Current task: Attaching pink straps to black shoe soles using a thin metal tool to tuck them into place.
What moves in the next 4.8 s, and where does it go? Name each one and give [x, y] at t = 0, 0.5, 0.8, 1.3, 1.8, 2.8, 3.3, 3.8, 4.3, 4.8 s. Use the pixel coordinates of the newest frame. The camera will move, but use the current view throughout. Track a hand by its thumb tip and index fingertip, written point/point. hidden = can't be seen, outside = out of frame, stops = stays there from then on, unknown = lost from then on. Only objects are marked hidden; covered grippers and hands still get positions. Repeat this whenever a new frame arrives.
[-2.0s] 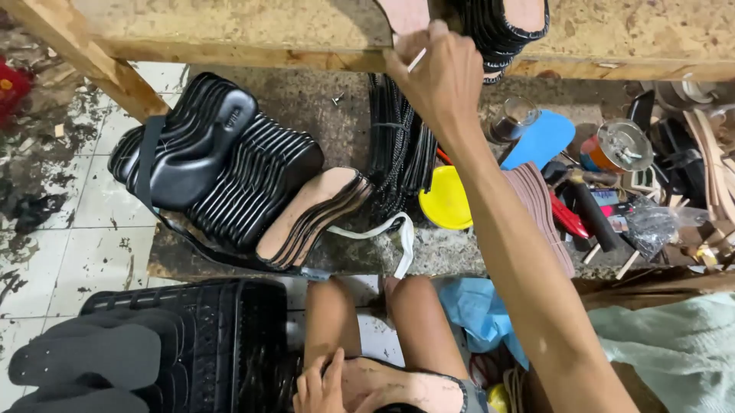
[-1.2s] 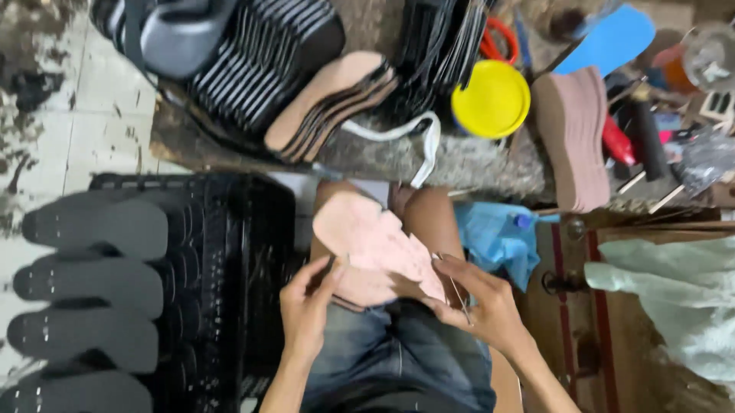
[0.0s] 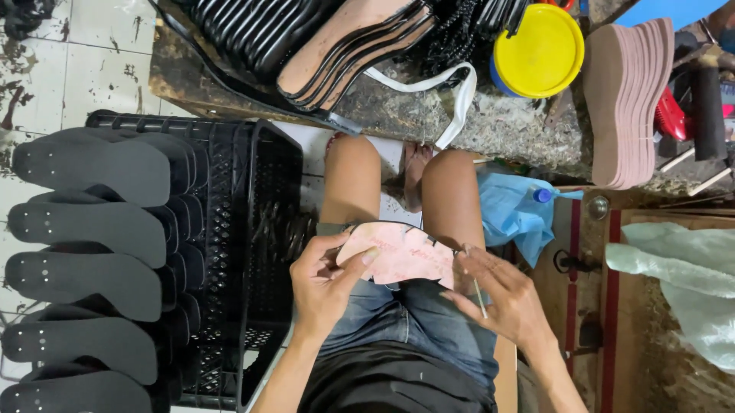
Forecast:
thin metal tool: [475, 287] [499, 263] [503, 261] [504, 258] [497, 303] [467, 293] [489, 254] [504, 277] [488, 268] [560, 305]
pink notched sole template: [402, 256] [416, 274] [418, 280] [417, 280] [463, 237] [494, 215] [415, 241] [413, 240] [380, 263] [384, 301]
black-edged shoe sole: [396, 247] [411, 256] [414, 266] [414, 267] [462, 243] [498, 236] [413, 263] [413, 233] [390, 241] [383, 286]
left hand: [371, 257]/[353, 243] [383, 285]/[365, 268] [386, 294]/[371, 277] [383, 293]/[370, 279] [410, 238]/[382, 222] [438, 206]/[409, 201] [372, 233]/[349, 222] [372, 244]/[350, 226] [421, 279]/[418, 265] [431, 300]/[442, 287]
right hand: [447, 293]/[460, 261] [456, 263]/[460, 258] [459, 264]/[466, 266] [460, 260]/[466, 264] [464, 281]/[470, 288] [457, 254]/[450, 267] [463, 269]/[481, 234] [458, 280]/[479, 242] [483, 294]/[497, 259] [499, 295]/[510, 293]

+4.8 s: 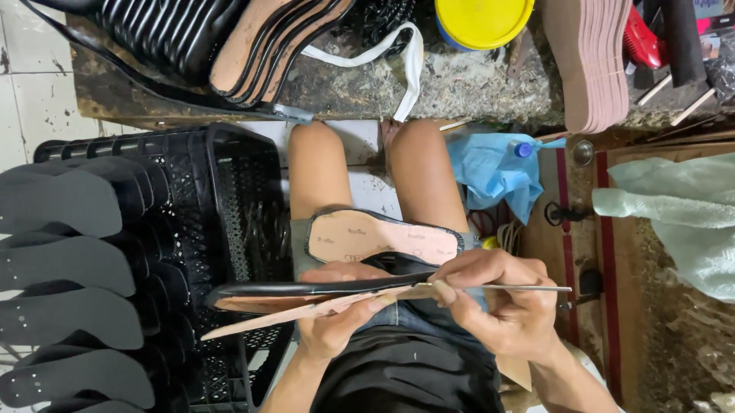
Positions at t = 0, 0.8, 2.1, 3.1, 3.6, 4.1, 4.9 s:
thin metal tool: [505, 287] [524, 304] [483, 285] [519, 292] [525, 307] [514, 298] [478, 156]
pink notched sole template: [327, 309] [332, 288] [367, 204] [357, 306] [357, 322] [356, 321] outside
black-edged shoe sole: [327, 291] [332, 266] [367, 208] [357, 287] [358, 302] [356, 301] [344, 6]
left hand: [375, 300]/[390, 282] [383, 284]/[389, 274] [414, 211]/[379, 181] [418, 302]/[414, 288] [414, 317]/[406, 289] [415, 312]/[404, 287] [369, 218]/[353, 166]
right hand: [442, 285]/[453, 282] [457, 290]/[470, 288] [446, 245]/[444, 256] [454, 290]/[472, 289] [452, 312]/[470, 308] [446, 304]/[465, 301] [427, 159]/[457, 94]

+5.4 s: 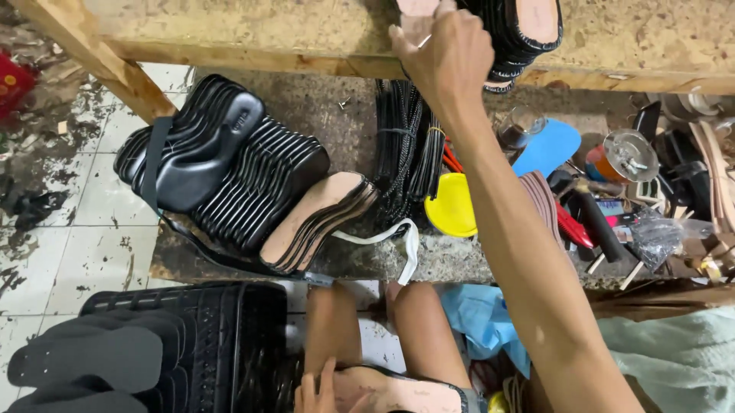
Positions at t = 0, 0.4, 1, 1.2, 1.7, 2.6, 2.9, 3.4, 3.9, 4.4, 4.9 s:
thin metal tool: [424, 41] [414, 66] outside outside outside [461, 409] [470, 403] [464, 394] [464, 394] outside outside
pink notched sole template: [417, 14] [413, 20] [387, 375] [386, 390] [387, 399] outside outside outside outside [423, 383] [448, 347]
black-edged shoe sole: [393, 394] [393, 394] [384, 411] outside [381, 395] [389, 396] [393, 405] [398, 412] outside [424, 389] [458, 366]
left hand: [369, 392]/[331, 356] [354, 389]/[323, 364] [340, 382]/[331, 366] [325, 386]/[334, 373] [361, 410]/[342, 390] outside outside outside outside [377, 395]/[355, 380] [402, 342]/[379, 338]
right hand: [396, 27]/[438, 39] [401, 55]/[429, 69] outside/[437, 389] outside/[438, 397] outside/[438, 398] [439, 402]/[429, 396] [443, 405]/[433, 395] [438, 409]/[438, 400] [433, 406]/[438, 407] outside [424, 388]/[419, 399]

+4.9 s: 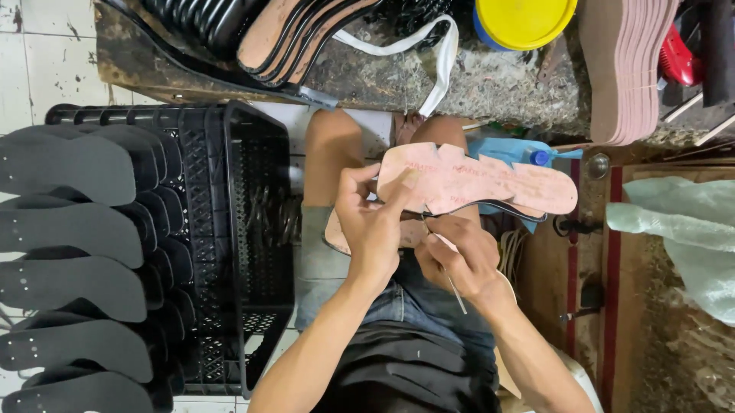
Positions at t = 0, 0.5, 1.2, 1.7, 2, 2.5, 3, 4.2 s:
thin metal tool: [446, 270] [442, 264] [448, 205] [468, 242] [521, 259] [528, 264] [514, 294] [519, 274]
pink notched sole template: [471, 184] [466, 182] [389, 213] [363, 228] [349, 256] [349, 284] [363, 224] [391, 190]
black-edged shoe sole: [480, 205] [474, 204] [385, 242] [368, 205] [356, 230] [354, 264] [368, 209] [391, 193]
left hand: [411, 173]/[381, 168] [407, 173]/[377, 167] [344, 207]/[318, 190] [405, 244]/[379, 209] [400, 270]/[380, 234] [401, 277]/[399, 266] [400, 243]/[397, 227] [441, 205]/[406, 173]
right hand: [433, 227]/[425, 237] [430, 229]/[421, 240] [430, 243]/[446, 203] [427, 257]/[449, 215] [473, 252]/[472, 242] [474, 264]/[485, 261] [470, 281]/[486, 277] [477, 240]/[479, 249]

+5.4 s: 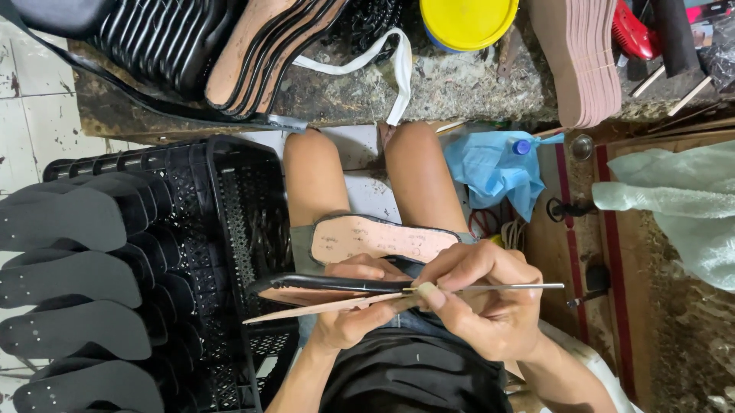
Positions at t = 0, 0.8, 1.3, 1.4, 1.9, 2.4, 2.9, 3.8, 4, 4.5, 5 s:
thin metal tool: [488, 287] [498, 272] [426, 202] [436, 139] outside outside outside [433, 252] [431, 251] [429, 249] [438, 244]
pink notched sole template: [333, 306] [334, 278] [314, 88] outside outside outside outside [361, 243] [362, 244] [362, 243] [367, 260]
black-edged shoe sole: [335, 287] [338, 254] [315, 97] outside outside outside hidden hidden hidden hidden hidden
black-edged shoe sole: [385, 241] [385, 241] [385, 241] [385, 241] [385, 241] [385, 241] [367, 242] [346, 241] [345, 240] [350, 237] [356, 238]
left hand: [395, 301]/[399, 278] [389, 285]/[381, 258] [352, 194]/[350, 176] [347, 176]/[358, 124] [367, 206]/[370, 196] [378, 216]/[379, 206] [345, 233]/[332, 210] [304, 239]/[305, 226] [331, 252]/[307, 231] [332, 250]/[309, 233] [346, 271]/[323, 254]
right hand: [426, 290]/[446, 288] [445, 273]/[442, 259] [384, 207]/[408, 149] [387, 136]/[422, 64] outside outside outside [413, 268]/[411, 242] [412, 268]/[411, 242] [406, 268]/[411, 237] [409, 249]/[406, 240]

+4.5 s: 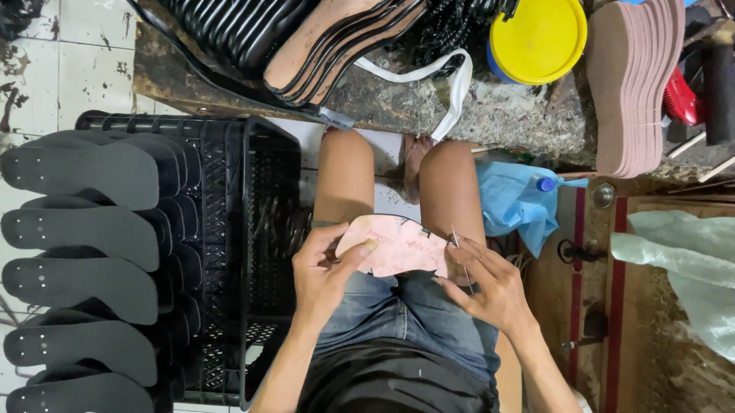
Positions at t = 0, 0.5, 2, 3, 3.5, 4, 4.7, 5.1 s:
thin metal tool: [463, 264] [484, 261] [469, 307] [489, 250] [488, 249] [493, 257] [529, 286] [539, 281]
pink notched sole template: [399, 247] [407, 264] [491, 214] [414, 225] [413, 229] [366, 255] [371, 263] [368, 293]
black-edged shoe sole: [396, 239] [402, 244] [499, 240] [412, 228] [412, 217] [373, 229] [378, 234] [367, 273]
left hand: [369, 248]/[347, 227] [381, 271]/[362, 251] [433, 207]/[408, 197] [380, 217]/[359, 206] [377, 223]/[352, 201] [401, 273]/[376, 234] [416, 274]/[419, 261] [421, 291]/[421, 276]
right hand: [436, 279]/[447, 249] [453, 260]/[452, 251] [446, 275]/[449, 278] [474, 250]/[477, 222] [453, 262]/[474, 224] [458, 292]/[484, 241] [483, 276]/[483, 263] [482, 280]/[491, 280]

